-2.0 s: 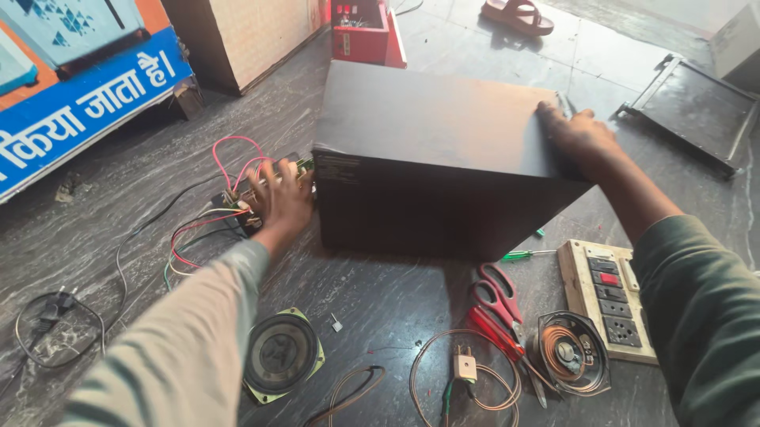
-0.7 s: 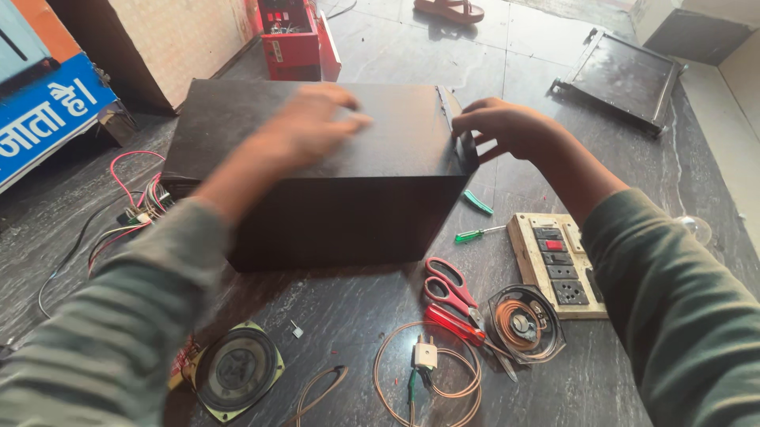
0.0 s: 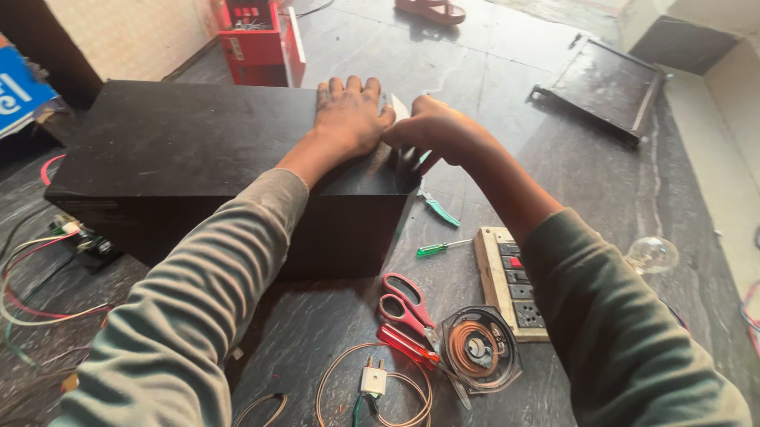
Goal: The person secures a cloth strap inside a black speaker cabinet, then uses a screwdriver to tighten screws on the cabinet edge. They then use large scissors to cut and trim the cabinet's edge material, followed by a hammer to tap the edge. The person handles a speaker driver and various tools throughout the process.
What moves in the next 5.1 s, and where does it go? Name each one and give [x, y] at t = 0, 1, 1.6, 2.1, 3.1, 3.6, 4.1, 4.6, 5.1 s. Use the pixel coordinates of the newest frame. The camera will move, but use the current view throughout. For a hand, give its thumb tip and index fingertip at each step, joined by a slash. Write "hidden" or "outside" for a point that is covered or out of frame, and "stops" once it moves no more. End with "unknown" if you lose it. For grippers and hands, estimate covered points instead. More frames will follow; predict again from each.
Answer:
black speaker cabinet: [237, 178] [227, 187] [238, 199] [241, 195] [246, 204] [250, 200] [258, 199] stops
green-handled screwdriver: [442, 248] [422, 237] [376, 100] [392, 91] [392, 89] [386, 89] [370, 84] [355, 88] [381, 80]
left hand: [391, 107]/[373, 87] [358, 101]/[356, 108] [365, 114]/[361, 119] [372, 113]/[369, 118] [379, 124]/[372, 122] [379, 126]/[372, 124] [380, 125]/[374, 118] [375, 121]/[370, 116] [387, 132]/[372, 130]
right hand: [388, 137]/[405, 143] [419, 243]/[427, 232] [397, 47]/[401, 89] [413, 39]/[400, 79] [412, 44]/[400, 84] [396, 47]/[388, 81] [367, 54]/[372, 79] [342, 70]/[354, 80] [373, 46]/[374, 74]

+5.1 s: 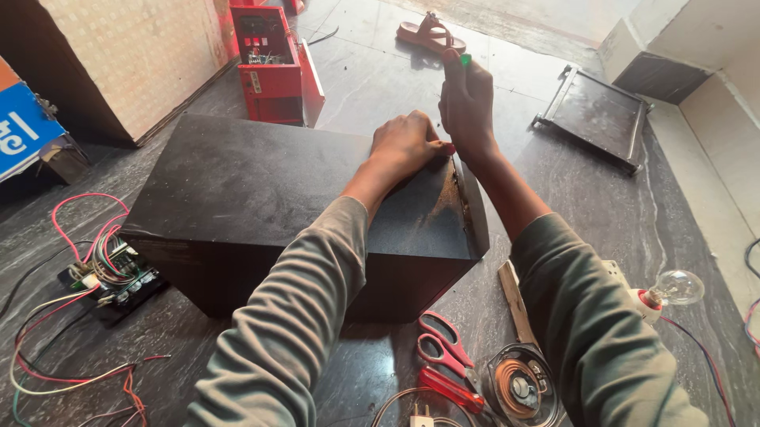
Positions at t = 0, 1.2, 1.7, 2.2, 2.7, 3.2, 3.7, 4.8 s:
green-handled screwdriver: [461, 93] [504, 117] [493, 115] [498, 121] [496, 119] [549, 167] [507, 120] [511, 115]
left hand: [451, 149]/[430, 146] [458, 156]/[463, 157] [464, 153]/[453, 154] [462, 151]/[451, 154] [454, 150]/[444, 159] [476, 154]/[450, 159] [471, 158]/[465, 156] [480, 155]/[460, 158]
right hand: [452, 54]/[447, 85] [532, 72]/[513, 97] [505, 71]/[498, 101] [512, 75]/[507, 107] [499, 72]/[496, 99] [545, 131]/[539, 151] [526, 71]/[512, 98] [527, 72]/[517, 107]

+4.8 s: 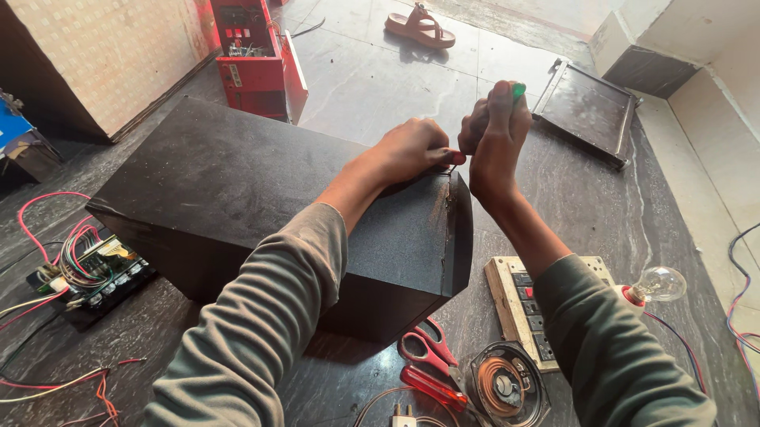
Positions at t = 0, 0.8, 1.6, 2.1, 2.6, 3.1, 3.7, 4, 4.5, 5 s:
black speaker cabinet: [280, 216] [279, 213] [271, 209] [268, 218] [266, 192] [255, 188] [222, 196] stops
green-handled screwdriver: [488, 127] [473, 116] [490, 190] [446, 250] [407, 303] stops
large red-handled scissors: [442, 361] [442, 361] [442, 361] [427, 367] [443, 339] [450, 326] [471, 261] [467, 263] [452, 273] [527, 217]
speaker driver with exposed copper-colored center: [505, 384] [505, 384] [505, 384] [505, 384] [505, 384] [505, 384] [505, 384] [505, 384] [454, 337] [464, 354]
left hand: [462, 161]/[443, 163] [445, 157]/[437, 164] [458, 151]/[434, 157] [474, 288]/[445, 199] [407, 260]/[419, 185] [393, 239]/[384, 228] [472, 232]/[472, 217] [467, 239]/[464, 232] [447, 224]/[445, 219] [526, 142]/[526, 142]
right hand: [507, 79]/[498, 114] [472, 69]/[469, 100] [478, 176]/[485, 192] [413, 383]/[430, 329] [414, 332]/[447, 303] [424, 306]/[434, 284] [465, 244]/[478, 232] [465, 246]/[478, 230] [450, 335]/[465, 323] [487, 346]/[474, 326]

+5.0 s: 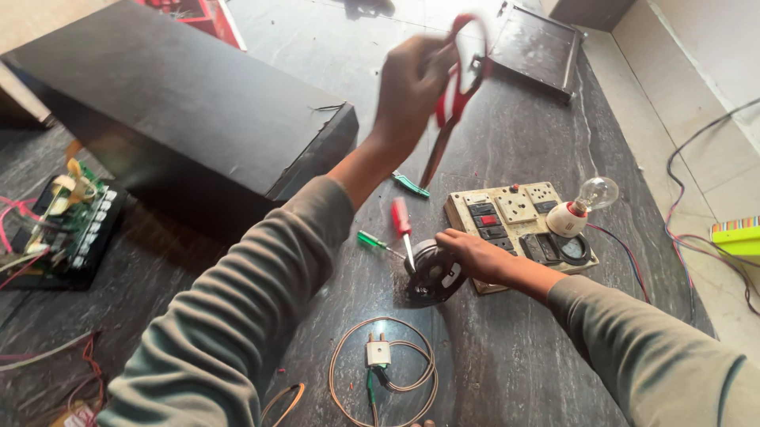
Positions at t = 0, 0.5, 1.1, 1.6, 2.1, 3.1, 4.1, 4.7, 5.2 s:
black speaker cabinet: [184, 119] [184, 119] [184, 119] [184, 119] [214, 140] [182, 110] [159, 154] [184, 179] [175, 175]
large red-handled scissors: [451, 107] [435, 135] [416, 142] [407, 142] [405, 129] [311, 70] [188, 108] [264, 151] [315, 187]
speaker driver with exposed copper-colored center: [435, 270] [437, 232] stops
circuit board panel with wires: [65, 229] [65, 229] [65, 229] [65, 229] [65, 229] [64, 206] [79, 150] [59, 152] [31, 155]
left hand: [452, 51]/[455, 55] [448, 65]/[444, 66] [406, 43]/[399, 68] [392, 39]/[396, 70] [232, 67]/[164, 48] [47, 202]/[6, 253] [109, 155]/[97, 156] [127, 34]/[114, 53] [271, 94]/[253, 91]
right hand: [454, 260]/[441, 244] [464, 115]/[444, 126] [472, 128]/[483, 115] [403, 140]/[404, 136] [398, 115]/[399, 128] [285, 75]/[330, 72] [228, 168]/[299, 151] [270, 144]/[286, 131] [342, 188]/[353, 167]

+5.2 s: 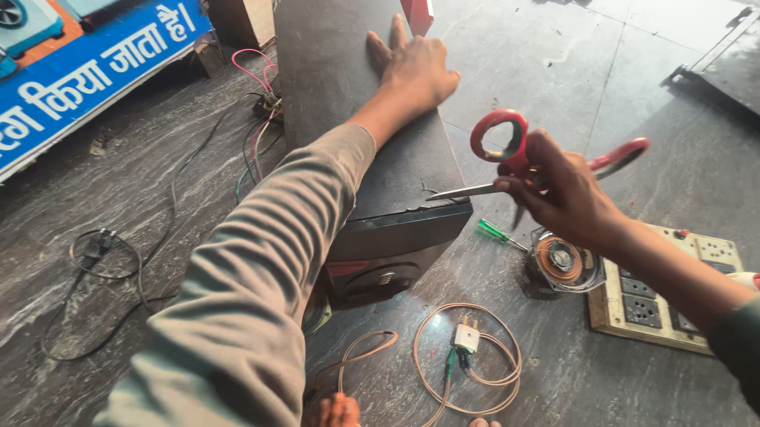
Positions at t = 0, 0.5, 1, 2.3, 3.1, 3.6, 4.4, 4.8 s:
black speaker cabinet: [362, 130] [369, 126] hidden [360, 109] [361, 104] [357, 102] [361, 100] [362, 108]
large red-handled scissors: [528, 180] [537, 177] [485, 198] [511, 162] [500, 157] stops
left hand: [452, 77]/[436, 70] [453, 50]/[438, 41] unknown
right hand: [500, 185]/[519, 167] [506, 189]/[526, 168] [437, 240]/[449, 178] [497, 166]/[501, 154] [477, 161]/[494, 154] [469, 131]/[484, 150] [473, 115]/[483, 146] [477, 109]/[484, 137]

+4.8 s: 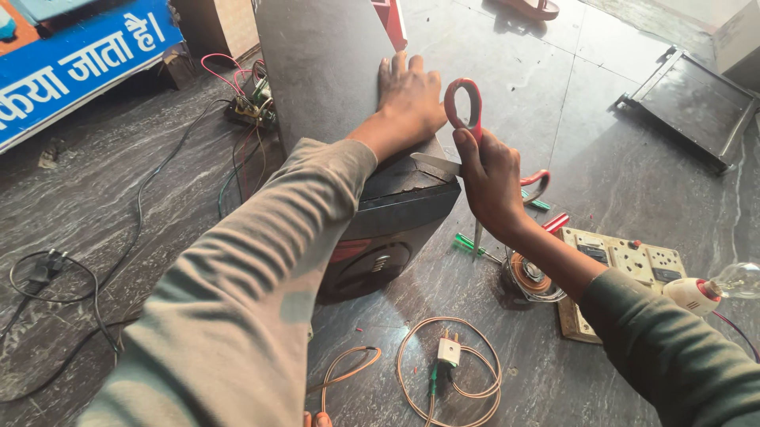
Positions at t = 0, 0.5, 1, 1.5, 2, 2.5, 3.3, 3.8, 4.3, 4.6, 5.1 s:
large red-handled scissors: [477, 172] [481, 176] [480, 176] [483, 174] [489, 161] [519, 157] [520, 159] [518, 159] [515, 163] stops
left hand: [456, 100]/[432, 87] [460, 157]/[447, 163] [449, 149]/[431, 158] [453, 144]/[442, 151] [451, 147]/[445, 146] [456, 138]/[434, 146] [459, 136]/[436, 146] [461, 143]/[438, 149] [459, 140]/[438, 149] [461, 141]/[440, 153] [462, 141]/[441, 156]
right hand: [461, 129]/[466, 156] [461, 138]/[459, 151] [460, 137]/[463, 156] [455, 139]/[464, 156] [452, 145]/[460, 141] [480, 142]/[497, 132] [486, 143]/[495, 142] [487, 142]/[497, 140] [482, 146]/[491, 139] [482, 148]/[489, 148] [480, 149]/[488, 152]

